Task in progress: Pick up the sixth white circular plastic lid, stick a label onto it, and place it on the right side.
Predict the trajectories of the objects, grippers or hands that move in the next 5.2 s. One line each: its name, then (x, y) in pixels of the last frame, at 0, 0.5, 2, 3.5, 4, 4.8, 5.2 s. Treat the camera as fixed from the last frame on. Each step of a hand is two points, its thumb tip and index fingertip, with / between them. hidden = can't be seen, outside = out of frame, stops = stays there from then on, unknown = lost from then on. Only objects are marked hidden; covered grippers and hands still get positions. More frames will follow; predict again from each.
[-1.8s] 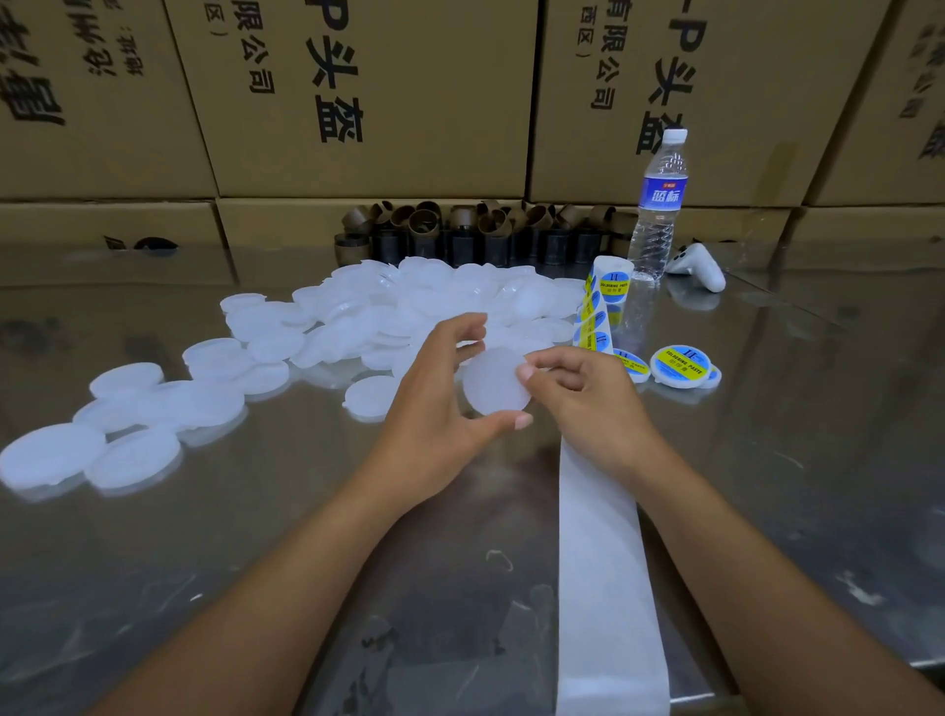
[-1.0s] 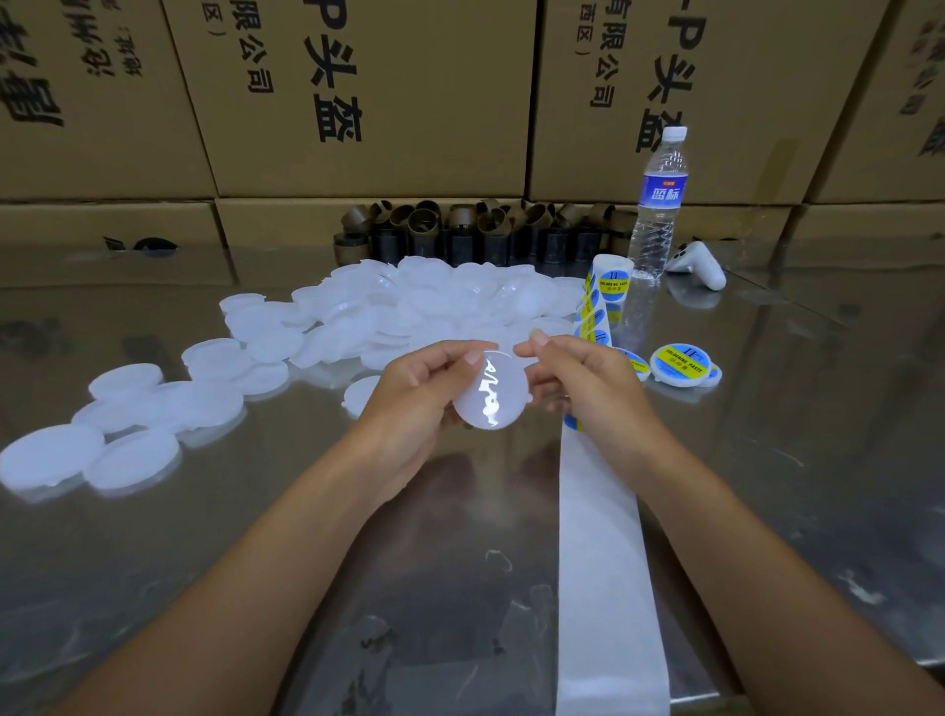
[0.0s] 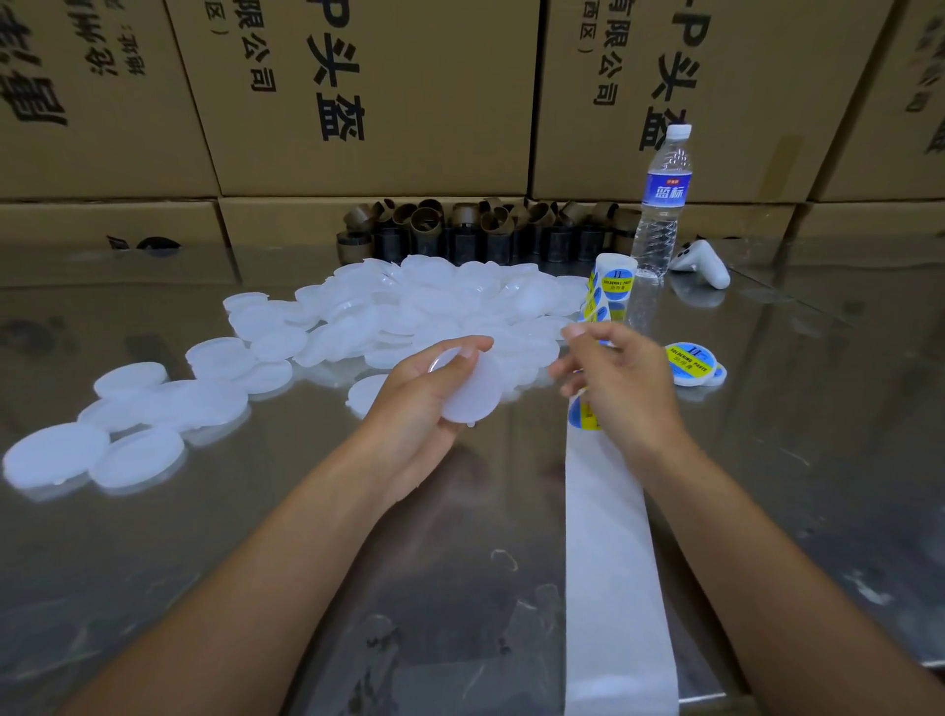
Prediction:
white round plastic lid: (467, 385) (464, 396) (467, 412) (441, 383) (485, 413) stops
label roll with long backing strip: (602, 475) (582, 448) (514, 446) (569, 507) stops
round blue and yellow sticker: (583, 413) (579, 394) (519, 383) (552, 316) (505, 385) (499, 417) (498, 419)
left hand: (473, 348)/(496, 348) (476, 360)/(492, 356) (503, 391)/(515, 367) (429, 348)/(446, 348) (447, 331)/(523, 370) (458, 331)/(539, 386) (459, 331)/(541, 392)
right hand: (566, 328)/(559, 336) (590, 369)/(606, 347) (522, 372)/(519, 348) (556, 341)/(562, 293) (516, 359)/(482, 358) (493, 407)/(463, 414) (492, 409)/(462, 416)

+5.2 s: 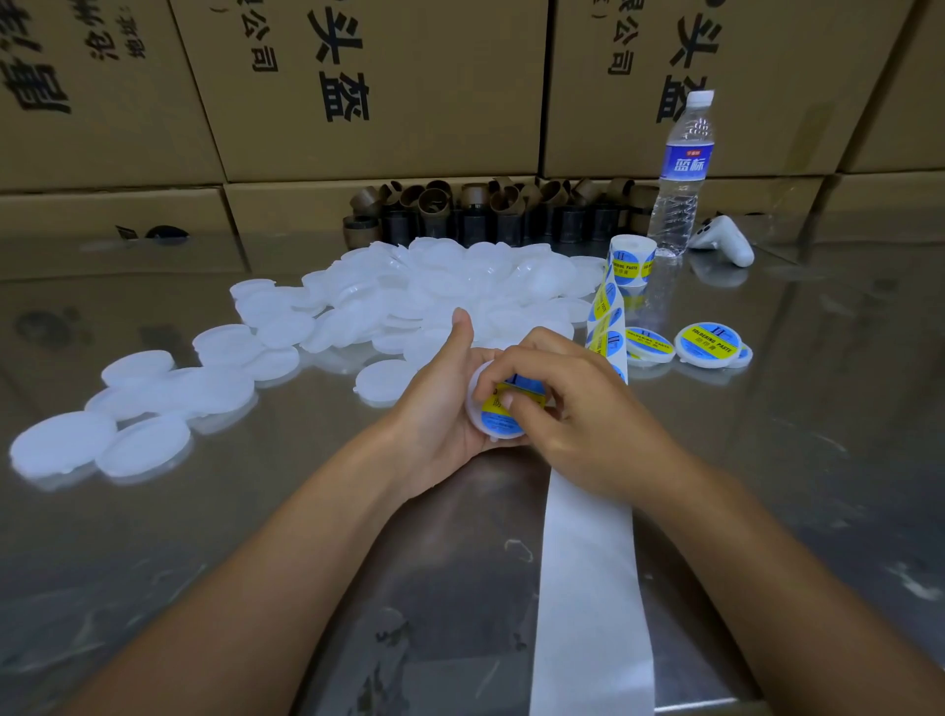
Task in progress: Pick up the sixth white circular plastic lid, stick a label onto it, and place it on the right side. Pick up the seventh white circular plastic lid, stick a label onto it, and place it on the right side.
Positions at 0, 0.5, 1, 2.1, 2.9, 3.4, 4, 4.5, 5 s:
white round plastic lid: (501, 403) (503, 399) (518, 398) (504, 385) (527, 356) (518, 337) (516, 333) (690, 315) (683, 335)
white round plastic lid: (382, 381) (382, 381) (382, 381) (382, 381) (382, 381) (382, 381) (382, 381) (382, 381) (398, 369)
round blue and yellow sticker: (511, 403) (508, 402) (521, 394) (504, 385) (527, 356) (518, 337) (516, 333) (690, 313) (683, 333)
left hand: (469, 312)/(556, 375) (468, 308)/(549, 376) (505, 416)/(564, 377) (518, 350)/(546, 356) (516, 337)/(528, 352) (512, 346)/(521, 333) (508, 341)/(513, 325) (406, 351)/(402, 323) (411, 379)/(375, 340)
right hand: (504, 392)/(472, 400) (505, 390)/(469, 392) (511, 376)/(468, 359) (541, 339)/(534, 321) (517, 344)/(521, 352) (515, 353)/(528, 319) (535, 336)/(541, 318) (690, 341)/(705, 323) (690, 351)/(692, 346)

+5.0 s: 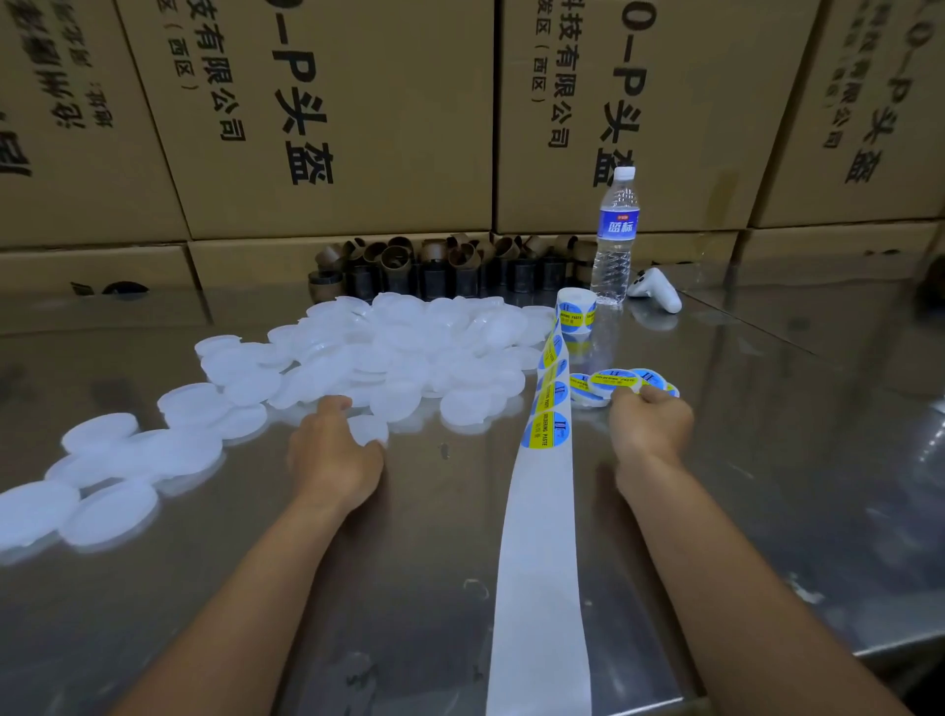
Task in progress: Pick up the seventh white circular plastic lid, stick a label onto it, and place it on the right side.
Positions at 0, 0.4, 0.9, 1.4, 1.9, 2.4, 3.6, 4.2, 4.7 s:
white round plastic lid: (616, 382) (615, 400) (615, 429) stops
white round plastic lid: (363, 431) (396, 392) (458, 402) (475, 412) (458, 433) (426, 419) (430, 441) (431, 444) (434, 456)
label roll with long backing strip: (542, 484) (542, 484) (542, 484) (542, 484) (542, 484) (553, 492) (472, 483) stops
round blue and yellow sticker: (616, 381) (615, 398) (615, 426) stops
round blue and yellow sticker: (546, 430) (546, 430) hidden hidden hidden (548, 436) (482, 417) (485, 421) (481, 439)
left hand: (376, 432)/(341, 396) (424, 402)/(379, 345) (482, 427)/(445, 358) (440, 393)/(448, 386) (480, 419)/(496, 405) (438, 395)/(447, 381) (470, 415)/(476, 400) (465, 412)/(475, 400) (457, 411)/(475, 415)
right hand: (624, 395)/(627, 390) (586, 366)/(584, 344) (472, 401)/(473, 387) (491, 390)/(481, 377) (470, 402)/(458, 389) (564, 411)/(580, 383) (474, 410)/(517, 333) (479, 411)/(478, 385) (488, 427)/(482, 421)

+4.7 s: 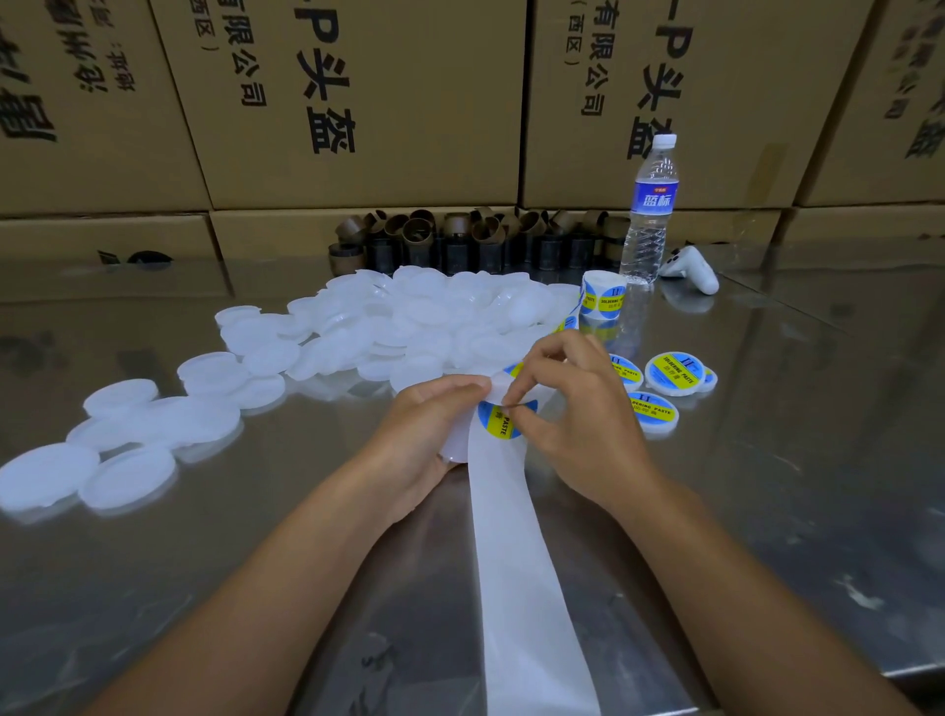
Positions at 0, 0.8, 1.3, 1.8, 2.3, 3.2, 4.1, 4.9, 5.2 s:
white round plastic lid: (459, 431) (445, 416) (447, 400) (462, 407) (482, 424) (490, 429) stops
label roll with long backing strip: (498, 469) (492, 448) (560, 504) stops
round blue and yellow sticker: (505, 418) (544, 348) (568, 289) (540, 320) (502, 389) (496, 429) stops
left hand: (481, 387)/(499, 393) (476, 384)/(483, 386) (450, 349)/(467, 352) (462, 347)/(479, 372) (459, 344)/(523, 385) (461, 343)/(522, 395) (466, 342)/(525, 396) (465, 342)/(526, 391) (466, 347)/(531, 398)
right hand: (513, 405)/(507, 399) (566, 354)/(566, 345) (545, 334)/(578, 282) (544, 347)/(546, 294) (504, 368)/(480, 361) (479, 413)/(461, 415) (480, 413)/(455, 414) (480, 413)/(452, 387) (478, 415)/(449, 385)

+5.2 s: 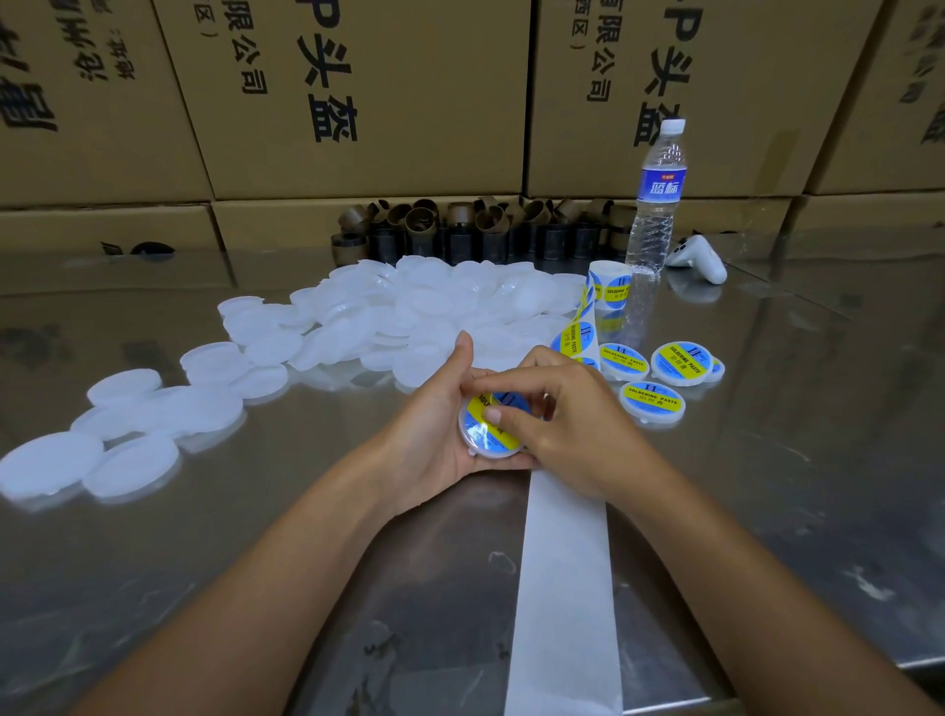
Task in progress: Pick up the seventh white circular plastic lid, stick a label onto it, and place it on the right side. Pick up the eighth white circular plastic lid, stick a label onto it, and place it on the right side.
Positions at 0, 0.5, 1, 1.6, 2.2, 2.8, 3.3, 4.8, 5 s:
white round plastic lid: (493, 424) (494, 412) (487, 410) (493, 390) (503, 369) (502, 361) (537, 337) (632, 364) (632, 364)
white round plastic lid: (419, 368) (419, 368) (419, 368) (419, 368) hidden hidden hidden (435, 389) (463, 361)
round blue and yellow sticker: (495, 422) (492, 411) (487, 410) (495, 389) (503, 368) (503, 359) (539, 336) hidden hidden
left hand: (470, 335)/(535, 387) (464, 331)/(516, 375) (503, 377)/(532, 385) (493, 354)/(522, 351) (490, 351)/(513, 360) (489, 352)/(508, 353) (479, 360)/(473, 341) (451, 372)/(444, 401) (463, 345)/(471, 374)
right hand: (482, 404)/(452, 374) (489, 391)/(482, 352) (515, 371)/(493, 360) (502, 364)/(510, 367) (493, 371)/(508, 347) (514, 358)/(514, 331) (564, 328)/(550, 309) (636, 339)/(633, 323) (615, 340)/(610, 325)

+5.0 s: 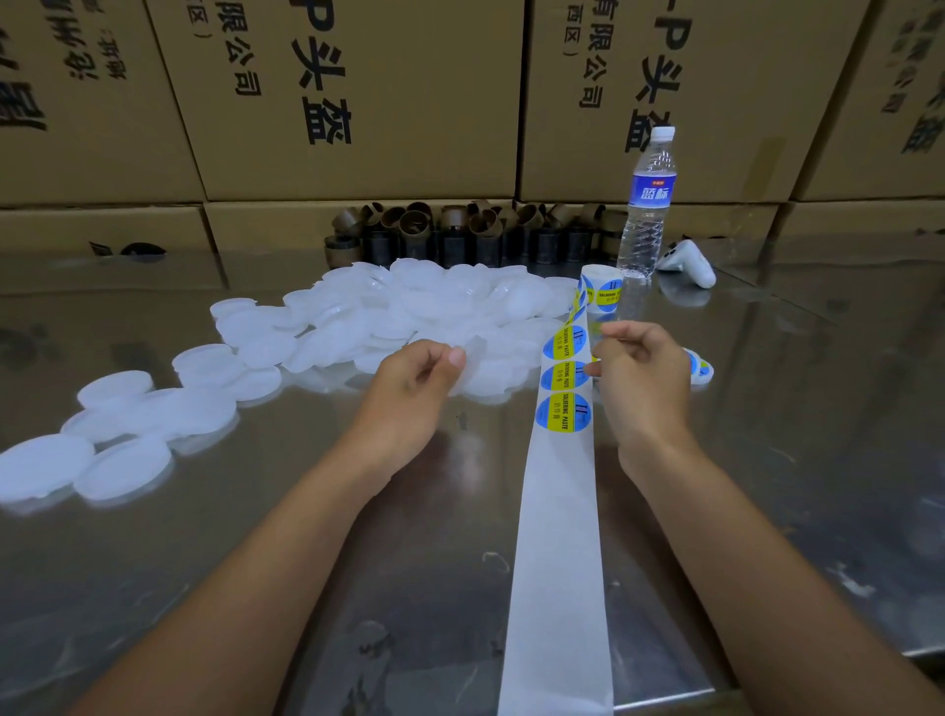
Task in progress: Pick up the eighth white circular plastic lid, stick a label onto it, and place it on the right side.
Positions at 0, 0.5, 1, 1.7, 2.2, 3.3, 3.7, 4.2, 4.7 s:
white round plastic lid: (458, 363) (485, 367) (486, 390) (488, 370) (481, 363) (465, 389) (459, 400) (466, 415) (458, 409)
label roll with long backing strip: (560, 469) (560, 469) (560, 469) (560, 469) (560, 469) (560, 469) (554, 452) (527, 446) (494, 456)
left hand: (458, 348)/(465, 376) (449, 336)/(483, 352) (462, 339)/(492, 370) (470, 343)/(484, 356) (493, 381)/(486, 358) (474, 360)/(498, 353) (476, 367)/(494, 357) (509, 385)/(520, 384) (495, 393)/(501, 373)
right hand: (607, 343)/(601, 328) (521, 346)/(508, 353) (502, 355)/(492, 368) (510, 355)/(506, 356) (502, 359)/(507, 361) (596, 364)/(613, 336) (562, 370)/(594, 345) (530, 360)/(544, 343) (509, 378)/(509, 340)

